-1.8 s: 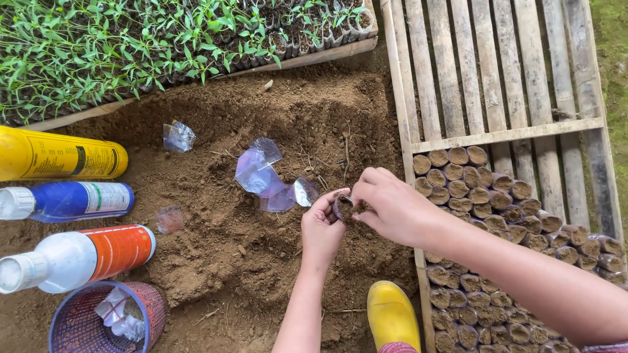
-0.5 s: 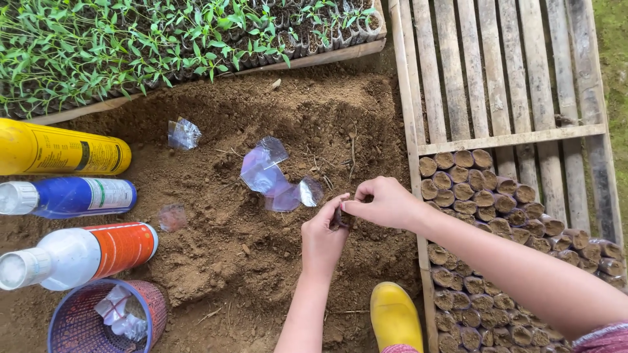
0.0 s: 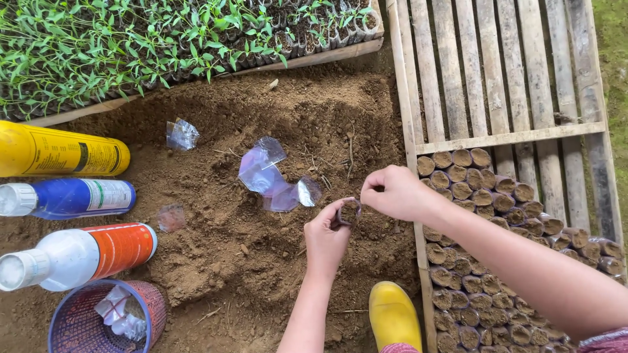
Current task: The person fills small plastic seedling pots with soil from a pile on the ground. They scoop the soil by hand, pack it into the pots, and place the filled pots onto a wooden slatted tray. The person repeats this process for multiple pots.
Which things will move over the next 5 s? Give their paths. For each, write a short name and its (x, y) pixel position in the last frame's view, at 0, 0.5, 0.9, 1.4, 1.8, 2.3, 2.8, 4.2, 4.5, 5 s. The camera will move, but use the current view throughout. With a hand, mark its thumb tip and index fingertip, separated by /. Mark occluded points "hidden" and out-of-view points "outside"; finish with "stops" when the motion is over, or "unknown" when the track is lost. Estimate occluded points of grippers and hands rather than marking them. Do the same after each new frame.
small translucent purple plastic seedling pot: (346, 214) (352, 215) (352, 217) (340, 215) (344, 218) (342, 215) (344, 218) (343, 219) (341, 219) (336, 221)
left hand: (355, 216)/(352, 202) (360, 220)/(353, 203) (365, 222)/(356, 206) (355, 217)/(346, 199) (356, 219)/(349, 202) (353, 223)/(346, 203) (357, 217)/(351, 205) (354, 226)/(349, 205) (350, 228)/(346, 207) (346, 230)/(342, 207)
right hand: (365, 195)/(361, 203) (372, 229)/(373, 228) (364, 215)/(357, 217) (381, 190)/(372, 189) (353, 213)/(349, 197) (368, 203)/(361, 201) (360, 210)/(349, 214) (347, 245)/(330, 214) (355, 247)/(336, 204) (347, 253)/(333, 206)

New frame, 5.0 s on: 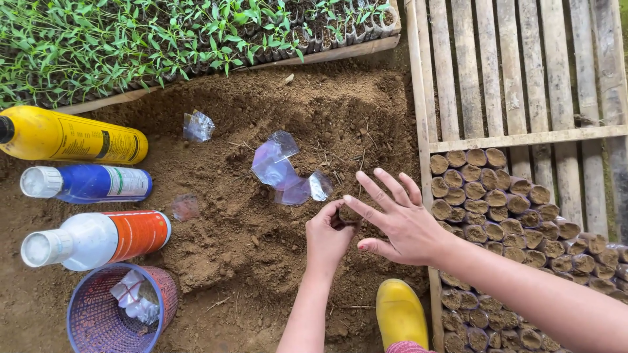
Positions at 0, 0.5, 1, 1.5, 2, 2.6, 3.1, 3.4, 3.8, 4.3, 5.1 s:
small translucent purple plastic seedling pot: (346, 216) (345, 215) (346, 214) (349, 214) (350, 215) (351, 214) (351, 213) (352, 212) (352, 211) (356, 210) (360, 213)
left hand: (357, 225)/(353, 202) (356, 223)/(350, 201) (360, 220)/(352, 202) (356, 223)/(354, 200) (353, 229)/(356, 198) (361, 220)/(351, 189) (359, 227)/(348, 185) (359, 221)/(350, 183) (362, 222)/(350, 182) (361, 220)/(349, 182) (362, 220)/(339, 177)
right hand: (357, 248)/(344, 200) (367, 213)/(356, 187) (364, 211)/(378, 191) (375, 202)/(368, 197) (366, 201)/(357, 193) (347, 205)/(362, 165) (347, 204)/(359, 164) (347, 216)/(364, 162) (350, 209)/(364, 161) (357, 202)/(369, 157) (372, 219)/(354, 208)

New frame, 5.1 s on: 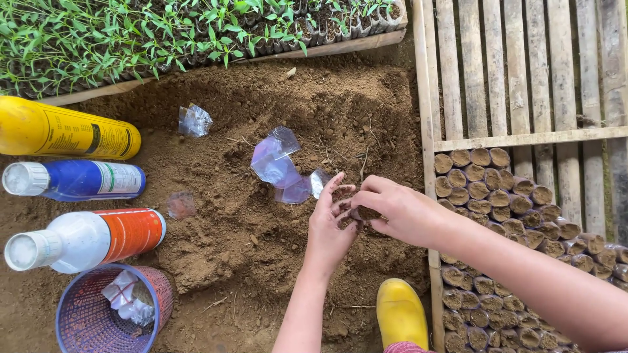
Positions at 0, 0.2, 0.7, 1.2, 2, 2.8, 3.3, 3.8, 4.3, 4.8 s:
small translucent purple plastic seedling pot: (363, 213) (362, 214) (350, 223) (348, 223) (350, 226) (349, 227) (350, 228) (355, 228) (357, 228) (364, 226)
left hand: (365, 220)/(342, 176) (369, 224)/(348, 178) (371, 230)/(368, 214) (374, 221)/(365, 219) (365, 230)/(361, 223) (364, 227)/(365, 227) (361, 229)/(368, 225) (366, 233)/(366, 224) (383, 229)/(375, 225) (374, 226)/(381, 221)
right hand: (374, 219)/(357, 207) (374, 222)/(357, 206) (351, 252)/(346, 206) (357, 281)/(341, 221) (359, 271)/(348, 208) (354, 287)/(341, 223) (353, 286)/(340, 225) (358, 277)/(354, 209) (363, 281)/(353, 218) (366, 284)/(353, 225)

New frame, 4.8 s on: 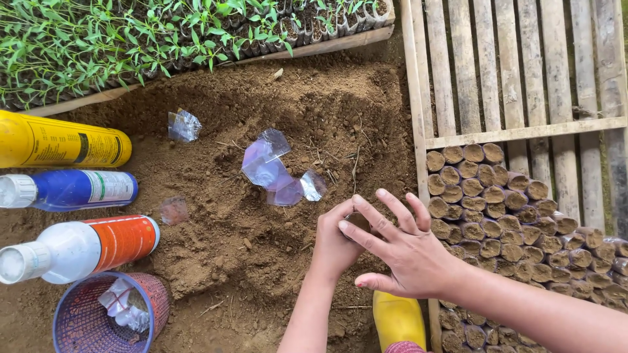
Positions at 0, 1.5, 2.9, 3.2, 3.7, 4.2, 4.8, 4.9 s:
left hand: (365, 226)/(372, 221) (368, 227)/(367, 225) (370, 227)/(374, 224) (377, 233)/(373, 226) (376, 233)/(376, 221) (369, 231)/(376, 214) (365, 231)/(372, 223) (363, 231)/(368, 228)
right hand: (357, 286)/(342, 226) (360, 286)/(346, 228) (361, 282)/(351, 222) (361, 280)/(356, 214) (359, 281)/(354, 215) (357, 285)/(349, 219) (357, 293)/(347, 228) (355, 291)/(343, 232)

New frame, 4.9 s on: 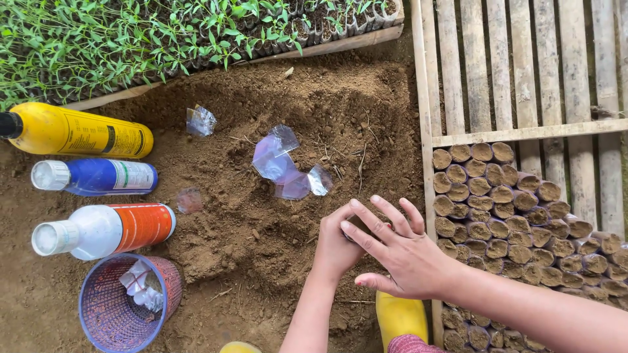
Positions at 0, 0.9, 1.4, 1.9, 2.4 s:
left hand: (366, 226)/(371, 223) (362, 229)/(368, 227) (359, 232)/(367, 213) (353, 231)/(359, 217) (354, 224)/(360, 216)
right hand: (355, 283)/(344, 225) (355, 287)/(345, 229) (350, 282)/(341, 226) (342, 280)/(333, 227) (344, 268)/(337, 218)

